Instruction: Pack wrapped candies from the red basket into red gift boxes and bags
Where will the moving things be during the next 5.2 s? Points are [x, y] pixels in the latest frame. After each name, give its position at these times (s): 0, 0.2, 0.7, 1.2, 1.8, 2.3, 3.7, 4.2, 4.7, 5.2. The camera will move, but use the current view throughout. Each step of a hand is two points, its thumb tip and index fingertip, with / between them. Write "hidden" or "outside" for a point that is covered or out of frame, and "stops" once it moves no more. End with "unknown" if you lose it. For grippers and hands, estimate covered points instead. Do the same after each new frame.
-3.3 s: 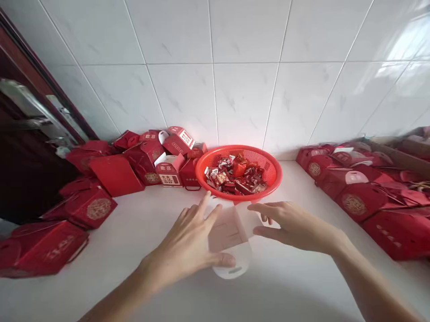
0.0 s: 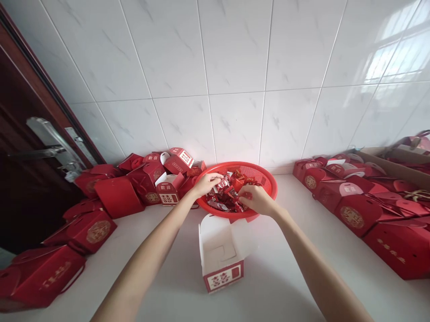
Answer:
small wrapped candy: hidden hidden hidden hidden hidden hidden [239, 184] [242, 191] [244, 192] hidden
left hand: [221, 179]/[225, 178] [220, 180]/[225, 179] [221, 210]/[228, 206] [225, 185]/[229, 185] [221, 212]/[223, 210] [224, 211]/[222, 207] [238, 189]/[239, 186] [235, 194]/[241, 186] [228, 194]/[232, 194] [224, 211]/[222, 211]
right hand: [241, 198]/[239, 201] [241, 201]/[237, 202] [240, 202]/[240, 206] [240, 202]/[240, 205] [241, 201]/[242, 205] [241, 200]/[242, 205] [239, 187]/[239, 189] [240, 197]/[245, 191] [242, 196]/[245, 196] [243, 199]/[245, 197]

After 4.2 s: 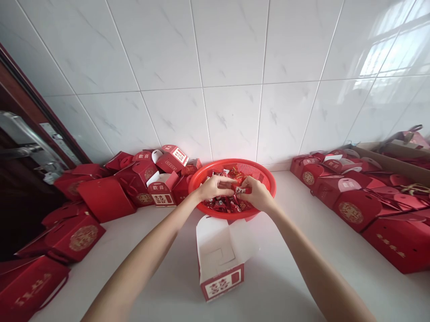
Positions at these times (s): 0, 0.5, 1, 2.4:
left hand: [233, 192]/[239, 184] [225, 193]/[229, 192] [221, 211]/[219, 210] [218, 183]/[223, 188]

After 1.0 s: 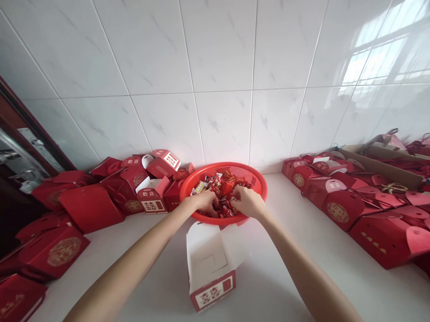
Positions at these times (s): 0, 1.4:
left hand: [215, 216]/[212, 215] [211, 188]/[216, 192]

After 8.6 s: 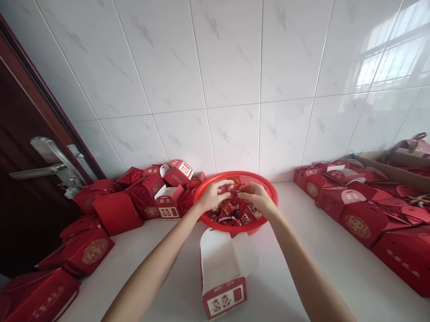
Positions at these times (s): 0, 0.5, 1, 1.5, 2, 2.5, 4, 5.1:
handful of red wrapped candies: [239, 190] [247, 190] [249, 190] [250, 189] [249, 189] stops
left hand: [230, 195]/[235, 183] [224, 219]/[229, 215] unknown
right hand: [237, 194]/[244, 194] [244, 186]/[244, 186] [244, 186]/[244, 187] [245, 189]/[245, 187] [246, 189]/[246, 187] [244, 190]/[244, 188] [241, 192]/[242, 188] [244, 190]/[245, 190]

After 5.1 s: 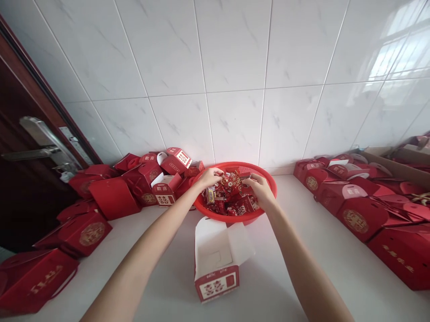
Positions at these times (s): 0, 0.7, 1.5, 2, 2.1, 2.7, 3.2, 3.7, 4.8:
left hand: [220, 181]/[224, 176] [238, 178]/[240, 174] [227, 209]/[232, 205] [237, 196]/[236, 192] [236, 193]/[236, 189] [232, 192]/[239, 194] [232, 210]/[235, 203] [237, 197]/[238, 195] [234, 184]/[233, 184]
right hand: [242, 181]/[243, 180] [236, 181]/[237, 180] [244, 173]/[246, 176] [247, 173]/[251, 175] stops

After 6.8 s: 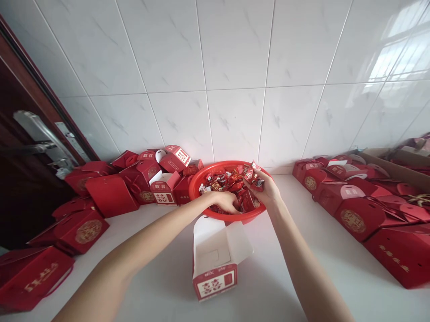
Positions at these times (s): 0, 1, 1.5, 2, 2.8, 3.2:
left hand: [237, 217]/[232, 215] [243, 217]/[242, 212] [236, 198]/[243, 191] [232, 180]/[233, 179] [231, 176]/[232, 176] [226, 179]/[225, 165]
right hand: [252, 169]/[255, 168] [250, 171]/[256, 170] [251, 171]/[256, 170] [250, 172]/[254, 171] [247, 171]/[250, 171] [244, 170]/[243, 170]

